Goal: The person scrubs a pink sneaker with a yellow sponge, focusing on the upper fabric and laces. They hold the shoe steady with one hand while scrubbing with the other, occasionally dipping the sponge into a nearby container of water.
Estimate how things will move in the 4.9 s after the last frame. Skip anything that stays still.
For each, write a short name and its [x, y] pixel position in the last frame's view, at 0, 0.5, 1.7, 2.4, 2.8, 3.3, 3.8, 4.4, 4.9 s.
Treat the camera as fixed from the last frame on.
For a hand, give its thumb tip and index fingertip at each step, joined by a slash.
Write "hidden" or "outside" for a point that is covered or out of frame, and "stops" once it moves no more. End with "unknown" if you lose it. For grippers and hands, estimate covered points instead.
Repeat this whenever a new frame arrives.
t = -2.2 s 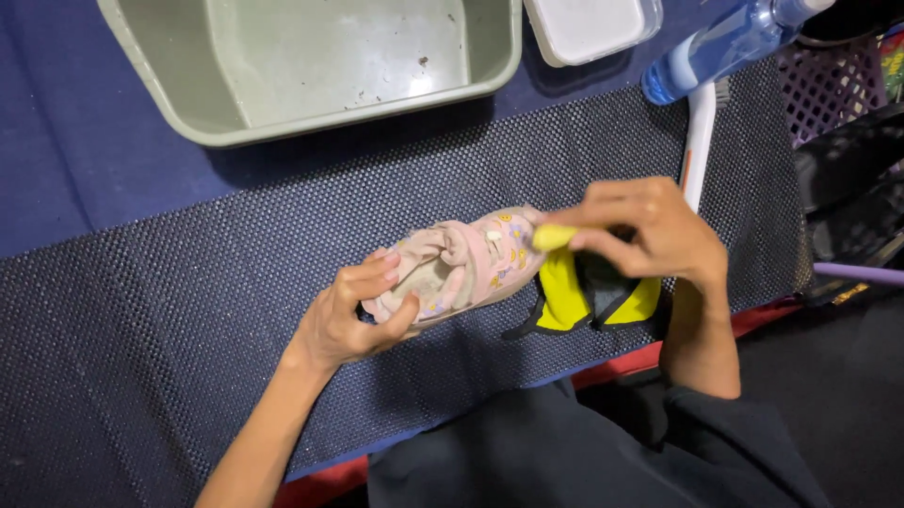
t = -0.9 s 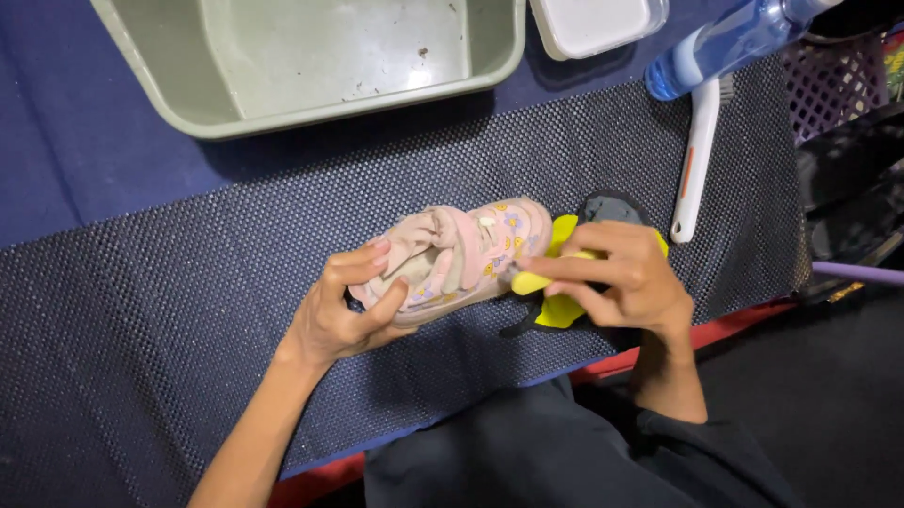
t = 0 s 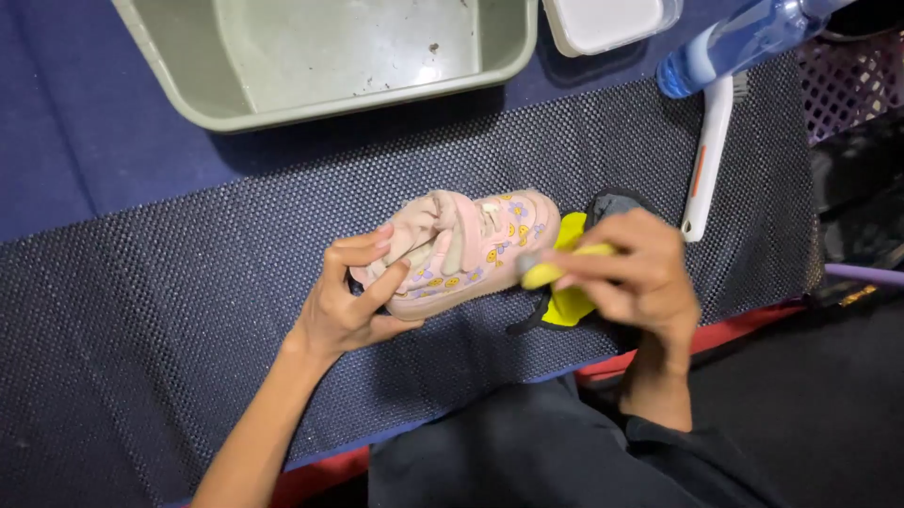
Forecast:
yellow scrubbing brush: [565, 264] [566, 262] [524, 281] [561, 263] [527, 279] [535, 248] [554, 235] [554, 228] [549, 208]
left hand: [428, 309]/[405, 266] [426, 310]/[401, 264] [424, 313]/[396, 257] [428, 309]/[400, 258] [428, 309]/[400, 258] [427, 308]/[404, 265] [425, 310]/[409, 270] [425, 312]/[418, 282] [423, 315]/[425, 288]
right hand: [554, 281]/[548, 266] [553, 276]/[550, 265] [517, 291]/[509, 283] [552, 273]/[542, 263] [518, 292]/[506, 275] [527, 260]/[517, 231] [553, 245]/[536, 217] [554, 231]/[529, 210] [551, 214]/[524, 195]

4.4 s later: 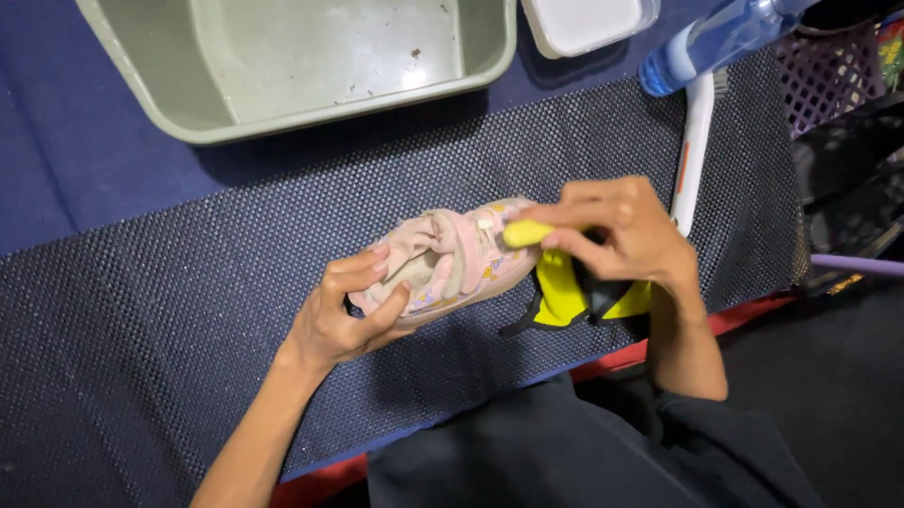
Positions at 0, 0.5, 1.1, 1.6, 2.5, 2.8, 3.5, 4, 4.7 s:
yellow scrubbing brush: [541, 233] [535, 213] [552, 207] [573, 224] outside [630, 11] [580, 202] [572, 227] [562, 208]
left hand: [416, 321]/[408, 292] [414, 324]/[415, 297] [413, 292]/[419, 301] [415, 299]/[414, 304] [418, 325]/[404, 298] [419, 324]/[404, 296] [417, 322]/[408, 302] [417, 323]/[408, 302] [419, 309]/[416, 304]
right hand: [541, 236]/[516, 216] [537, 219]/[510, 201] [554, 217]/[534, 201] [569, 233]/[547, 213] [597, 7]/outside [625, 25]/[633, 1] [581, 207]/[562, 197] [573, 234]/[552, 229] [559, 212]/[544, 205]

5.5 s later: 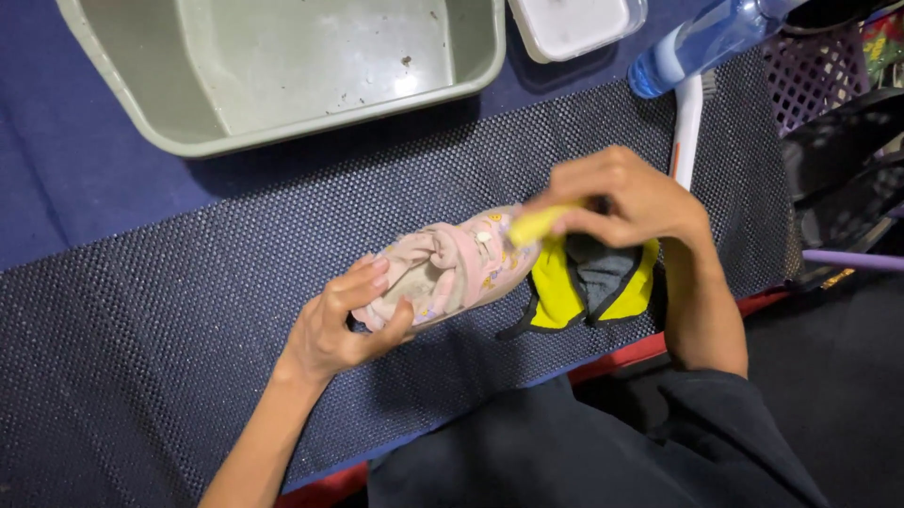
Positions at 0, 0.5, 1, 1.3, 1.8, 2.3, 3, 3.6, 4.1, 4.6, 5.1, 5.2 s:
yellow scrubbing brush: [544, 222] [540, 221] [540, 230] [528, 229] [544, 242] [549, 243] [561, 230] [583, 199] [582, 210] [576, 192] [573, 189] [566, 206]
left hand: [415, 300]/[407, 304] [418, 312]/[415, 306] [415, 300]/[414, 307] [418, 320]/[411, 308] [418, 321]/[406, 303] [414, 320]/[396, 291] [417, 318]/[396, 289] [415, 318]/[394, 288] [413, 314]/[389, 282] [415, 314]/[386, 276] stops
right hand: [545, 228]/[527, 221] [539, 230]/[519, 223] [542, 238]/[518, 231] [531, 238]/[515, 226] [543, 251]/[519, 242] [548, 249]/[527, 236] [562, 239]/[545, 225] [580, 211]/[557, 198] [580, 221]/[552, 209] [573, 204]/[545, 191] stops

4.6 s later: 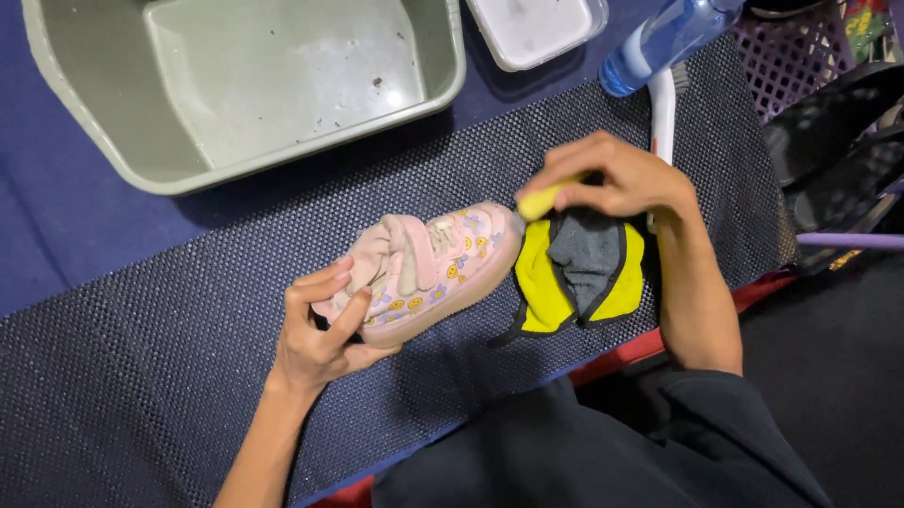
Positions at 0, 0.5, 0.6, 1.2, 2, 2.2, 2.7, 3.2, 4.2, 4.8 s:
yellow scrubbing brush: [548, 196] [545, 194] [540, 211] [544, 207] [526, 237] [534, 222] [524, 237] [511, 239] [486, 259] [485, 245]
right hand: [546, 209]/[518, 198] [545, 200]/[524, 192] [545, 208]/[521, 198] [547, 216]/[527, 207] [525, 256]/[503, 247] [532, 240]/[516, 229] [519, 258]/[502, 244] [518, 245]/[497, 233] [486, 270]/[459, 258] [480, 267]/[454, 252]

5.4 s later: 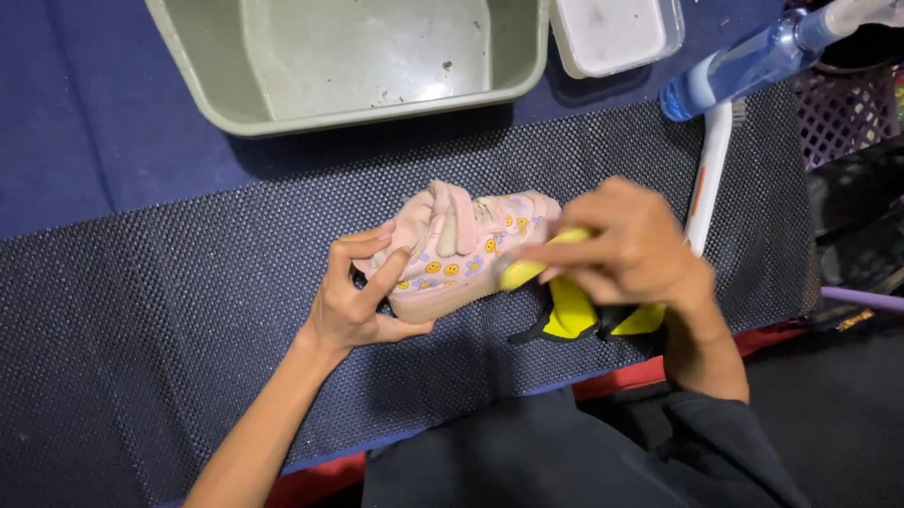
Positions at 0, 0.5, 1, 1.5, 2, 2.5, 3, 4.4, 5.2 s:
yellow scrubbing brush: [542, 258] [523, 272] [481, 296] [461, 305] [442, 307] [495, 250] [507, 248] [525, 231] [532, 213]
right hand: [536, 277]/[516, 262] [524, 283]/[506, 274] [476, 308]/[468, 300] [455, 317]/[449, 307] [443, 310]/[431, 308] [495, 256]/[476, 250] [510, 254]/[495, 241] [532, 240]/[521, 223] [536, 213]/[508, 196]

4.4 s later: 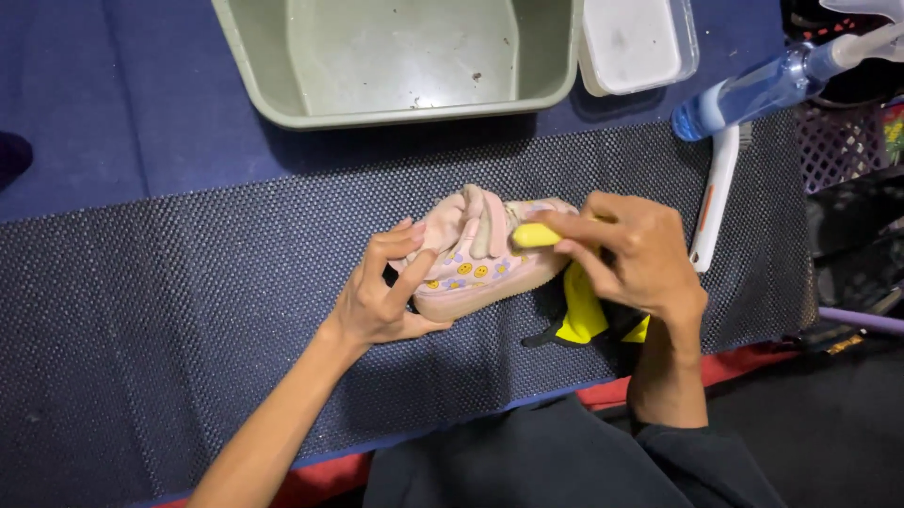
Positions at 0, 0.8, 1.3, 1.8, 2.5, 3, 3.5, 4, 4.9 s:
yellow scrubbing brush: [548, 234] [558, 216] [561, 234] [563, 217] [573, 210] [570, 207] [573, 207] [567, 216] [572, 225]
right hand: [556, 242]/[544, 226] [563, 216]/[535, 199] [565, 234]/[541, 221] [568, 219]/[542, 207] [575, 211]/[546, 195] [577, 206]/[544, 188] [580, 205]/[544, 190] [574, 218]/[545, 199] [580, 230]/[550, 207]

